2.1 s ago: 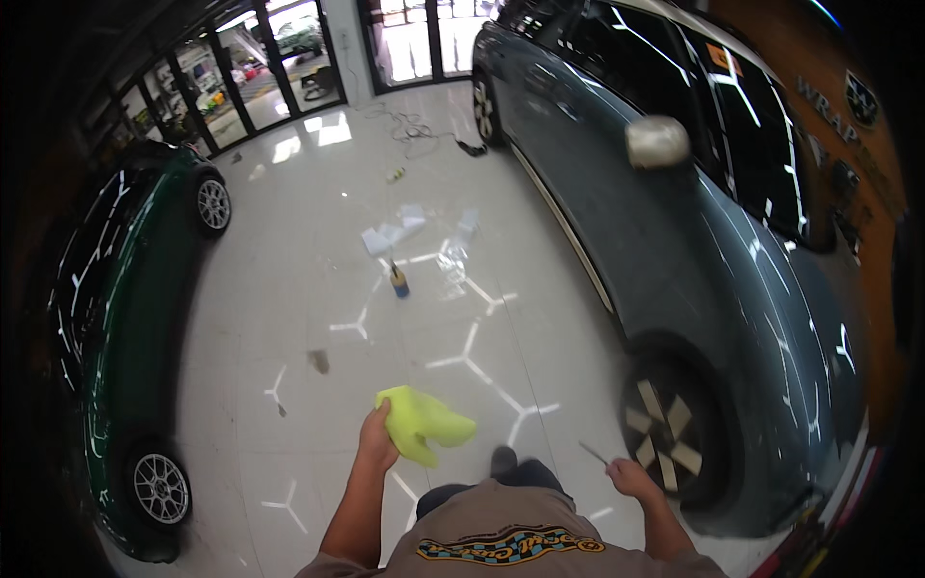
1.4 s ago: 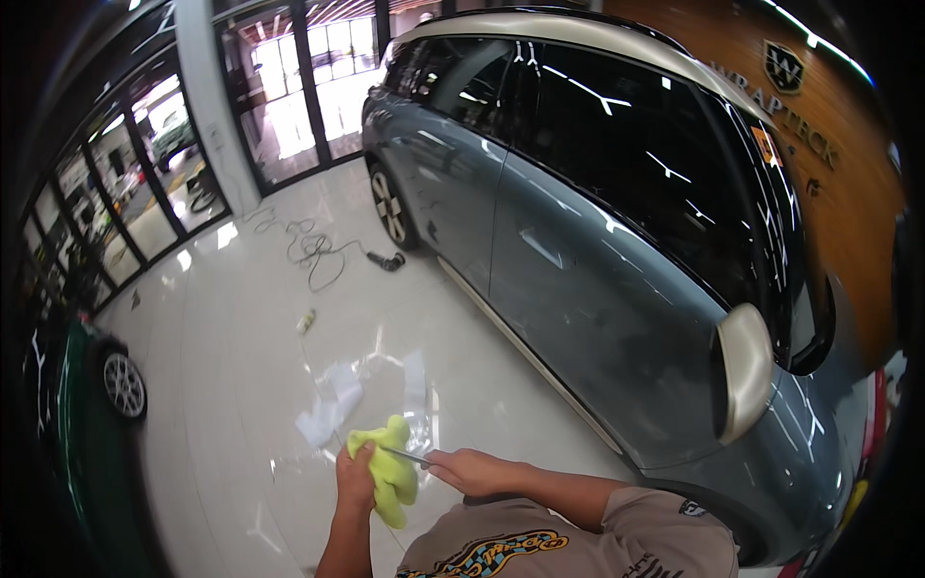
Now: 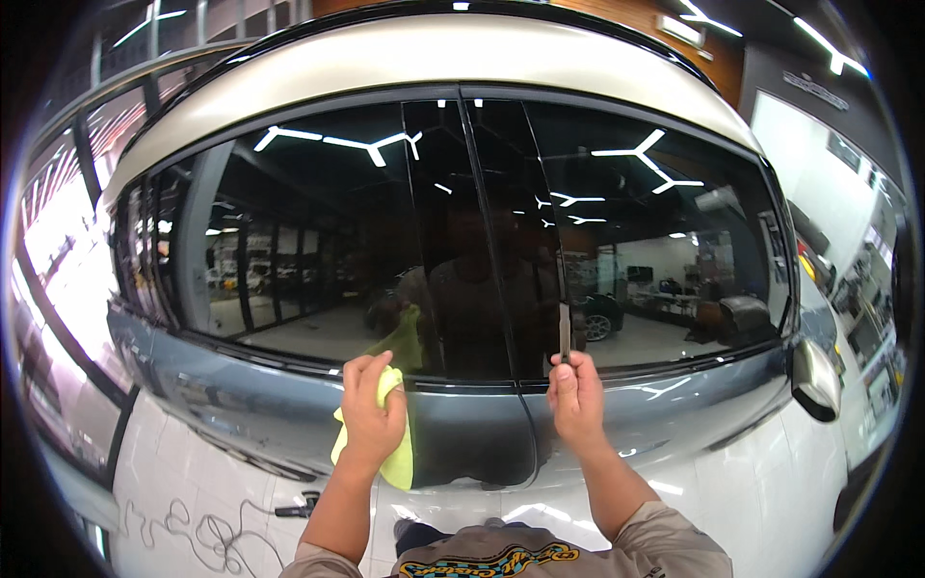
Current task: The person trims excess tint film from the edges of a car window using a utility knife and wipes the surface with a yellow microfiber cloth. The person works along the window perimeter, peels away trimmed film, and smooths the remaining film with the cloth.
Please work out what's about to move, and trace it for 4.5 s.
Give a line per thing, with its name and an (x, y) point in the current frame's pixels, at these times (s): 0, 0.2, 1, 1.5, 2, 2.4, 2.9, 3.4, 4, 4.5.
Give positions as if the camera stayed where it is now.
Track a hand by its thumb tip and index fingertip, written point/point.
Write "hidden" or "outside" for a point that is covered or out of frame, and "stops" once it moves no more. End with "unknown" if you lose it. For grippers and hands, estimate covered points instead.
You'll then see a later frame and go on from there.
yellow microfiber cloth: (384, 433) (381, 425) (377, 422) (369, 416) (360, 414) (354, 413) (347, 410) (341, 407) (334, 404) (332, 405)
slim utility knife: (564, 340) (569, 312) (517, 197) (481, 147) (480, 146) (471, 143) (463, 138) (458, 136) (459, 148) (469, 178)
left hand: (392, 387)/(385, 355) (416, 377)/(408, 348) (408, 377)/(402, 353) (407, 383)/(402, 359) (401, 383)/(397, 358) (394, 382)/(391, 357) (390, 380)/(386, 355) (383, 379)/(378, 353) (375, 376)/(371, 351) (371, 377)/(370, 352)
right hand: (557, 368)/(550, 354) (555, 341)/(555, 325) (504, 246)/(516, 231) (482, 191)/(494, 174) (481, 193)/(491, 174) (475, 190)/(483, 166) (467, 184)/(473, 157) (462, 184)/(472, 154) (463, 198)/(469, 162) (470, 234)/(473, 192)

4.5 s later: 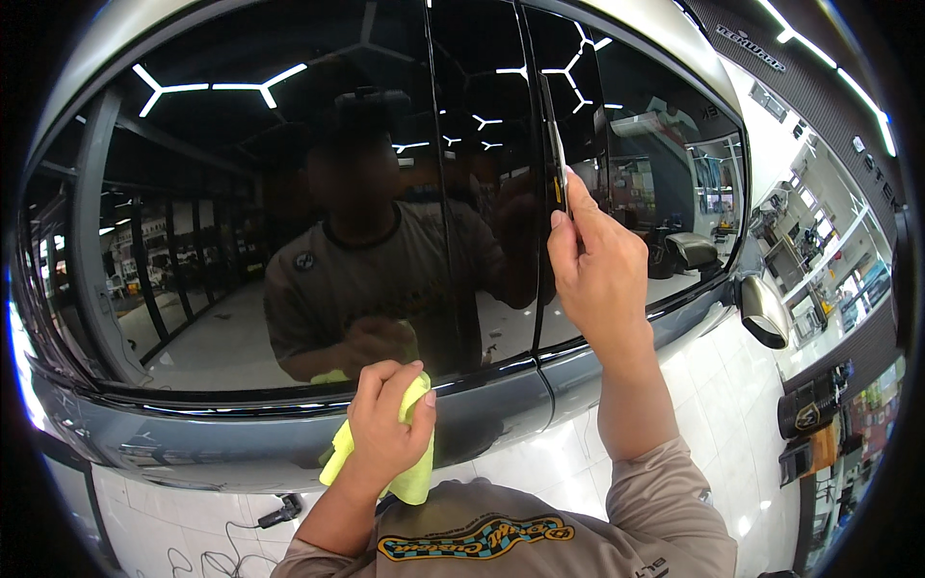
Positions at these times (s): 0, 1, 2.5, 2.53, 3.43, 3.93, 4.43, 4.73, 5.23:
yellow microfiber cloth: (395, 448) (400, 441) (404, 431) (405, 434) (408, 440) (409, 435) stops
slim utility knife: (556, 152) (558, 220) (555, 295) (555, 300) (553, 301) (555, 308) (557, 319) (557, 327) (556, 341)
left hand: (424, 397)/(417, 368) (425, 394)/(416, 366) (418, 393)/(410, 364) (418, 394)/(410, 365) (411, 384)/(403, 359) (409, 383)/(402, 358) (407, 382)/(401, 358) (408, 380)/(393, 353) (405, 379)/(389, 351)
right hand: (557, 219)/(565, 170) (554, 279)/(567, 226) (548, 343)/(560, 302) (547, 345)/(559, 305) (544, 348)/(557, 307) (545, 353)/(558, 313) (548, 363)/(560, 326) (548, 372)/(559, 334) (549, 385)/(560, 346)

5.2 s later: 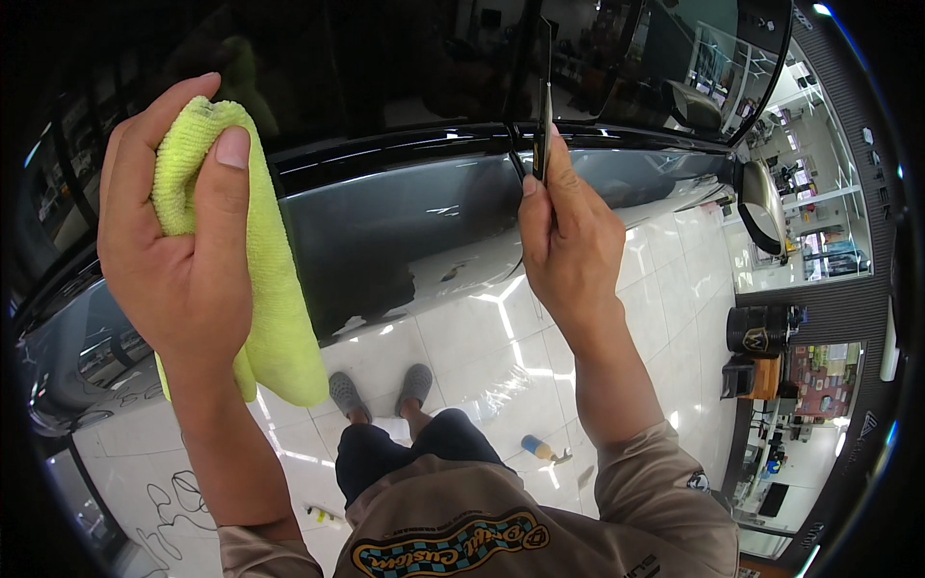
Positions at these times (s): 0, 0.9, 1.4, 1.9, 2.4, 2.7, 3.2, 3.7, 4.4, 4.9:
yellow microfiber cloth: (256, 256) (253, 249) (254, 246) (251, 245) (250, 243) (247, 242) (245, 241) (244, 240) (254, 240) (270, 240)
slim utility knife: (545, 108) (535, 135) (533, 146) (530, 159) (531, 169) (532, 176) (535, 183) (540, 190) (549, 194) (558, 197)
left hand: (230, 139)/(212, 91) (223, 141)/(204, 89) (225, 135)/(204, 87) (222, 133)/(201, 84) (219, 133)/(195, 83) (215, 131)/(188, 89) (209, 135)/(182, 96) (206, 132)/(183, 94) (221, 136)/(197, 95) (253, 129)/(234, 80)
right hand: (525, 188)/(553, 115) (520, 210)/(546, 142) (520, 222)/(543, 155) (518, 234)/(540, 168) (522, 242)/(544, 177) (524, 249)/(544, 182) (532, 260)/(549, 188) (541, 268)/(554, 194) (565, 270)/(558, 209) (579, 269)/(567, 213)

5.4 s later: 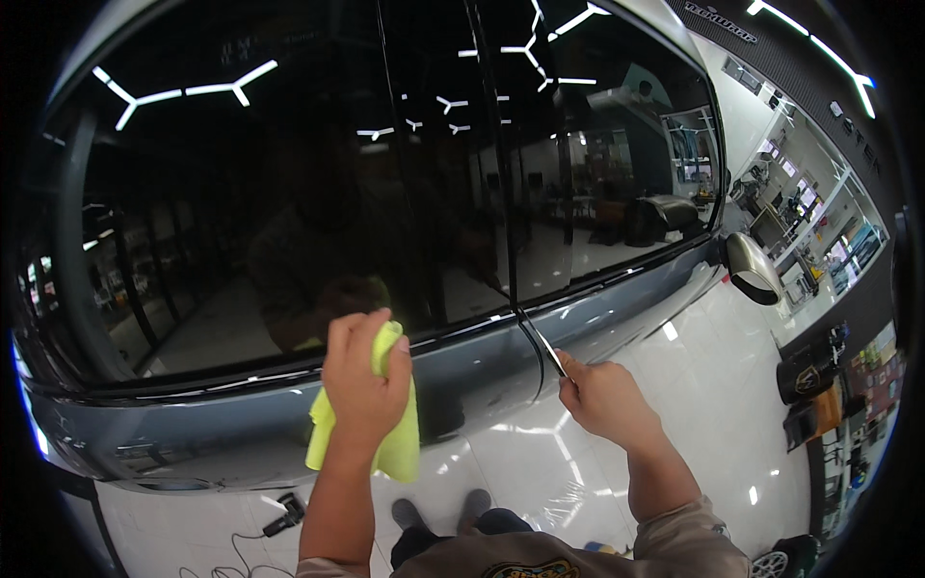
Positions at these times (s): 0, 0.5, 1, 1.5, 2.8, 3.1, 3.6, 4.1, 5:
yellow microfiber cloth: (379, 409) (384, 339) (381, 184) (394, 316) (479, 521) (486, 539) (545, 555) (572, 534) outside
slim utility knife: (545, 347) (611, 254) (589, 158) (626, 292) (602, 369) (610, 367) (591, 370) (651, 442) (721, 447)
blue-grey front car door with tinted window: (636, 266) (636, 266) (636, 266) (636, 266) (636, 266) (623, 265) (609, 264) (629, 366) (716, 442)
left hand: (395, 344)/(383, 314) (409, 213)/(396, 192) (433, 28)/(430, 4) (384, 258)/(396, 227) (456, 488)/(454, 479) (467, 501)/(463, 493) (523, 523)/(512, 516) (580, 515)/(567, 501) (702, 572)/(696, 566)
right hand: (566, 385)/(562, 354) (617, 285)/(599, 284) (601, 186)/(572, 172) (612, 310)/(610, 284) (602, 376)/(605, 371) (607, 355)/(600, 354) (603, 347)/(597, 347) (666, 420)/(659, 422) (716, 444)/(711, 448)

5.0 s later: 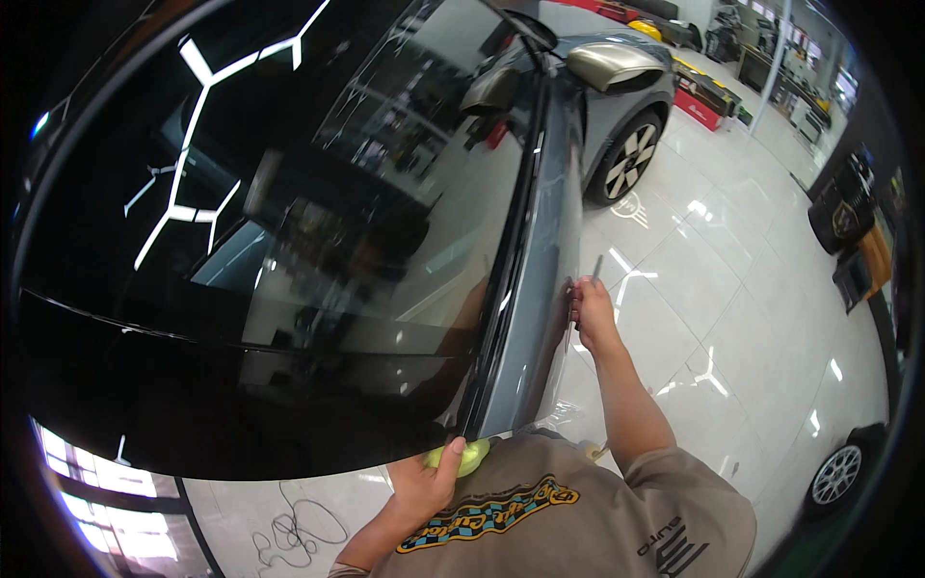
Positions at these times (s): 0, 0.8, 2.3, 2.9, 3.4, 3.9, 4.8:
yellow microfiber cloth: (458, 457) (550, 429) (525, 422) (482, 411) (484, 411) (483, 409) (466, 407)
slim utility knife: (594, 277) (551, 300) (483, 371) (456, 348) (453, 360) (445, 357) (472, 306)
blue-grey front car door with tinted window: (509, 260) (533, 238) (487, 231) stops
left hand: (455, 439)/(442, 423) (511, 413)/(468, 409) (466, 400)/(443, 394) (437, 380)/(420, 381) (428, 384)/(412, 381) (433, 380)/(416, 375) (428, 354)/(423, 358)
right hand: (582, 274)/(575, 281) (570, 317)/(548, 303) (522, 362)/(487, 359) (489, 346)/(460, 338) (474, 356)/(462, 351) (469, 353)/(457, 349) (488, 318)/(481, 312)

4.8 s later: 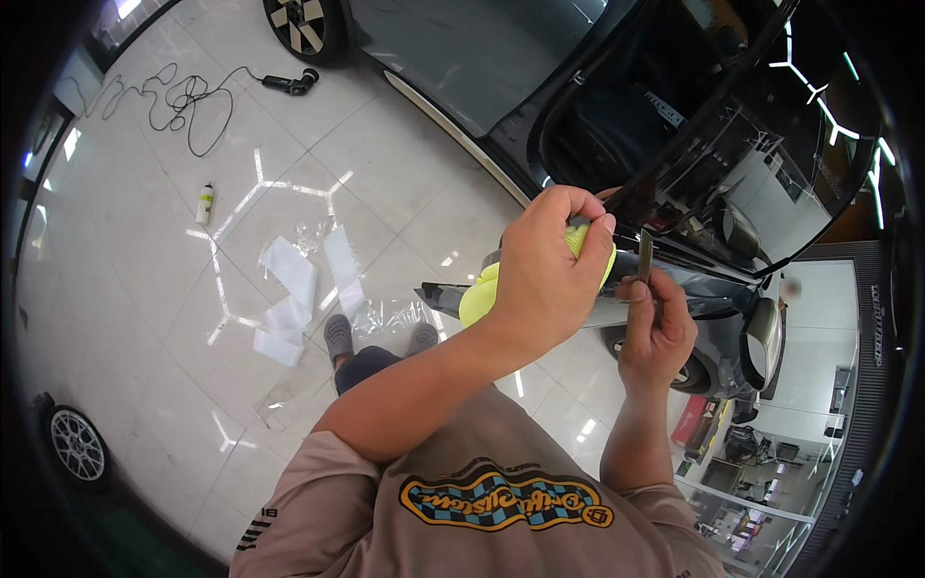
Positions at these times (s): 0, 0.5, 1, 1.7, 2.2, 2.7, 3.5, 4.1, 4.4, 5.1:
yellow microfiber cloth: (528, 280) (538, 287) (541, 293) (512, 299) (504, 295) hidden (133, 208) (132, 247) (108, 264) (172, 257)
slim utility knife: (645, 263) (629, 273) (623, 285) (634, 286) (642, 287) (739, 310) (708, 290) (504, 279) (507, 266) (359, 143)
left hand: (607, 222)/(592, 212) (590, 221)/(575, 215) (569, 224)/(548, 209) (547, 211)/(527, 215) (405, 60)/(428, 88) unknown
right hand: (634, 284)/(637, 273) (621, 294)/(622, 281) (615, 301)/(615, 293) unknown

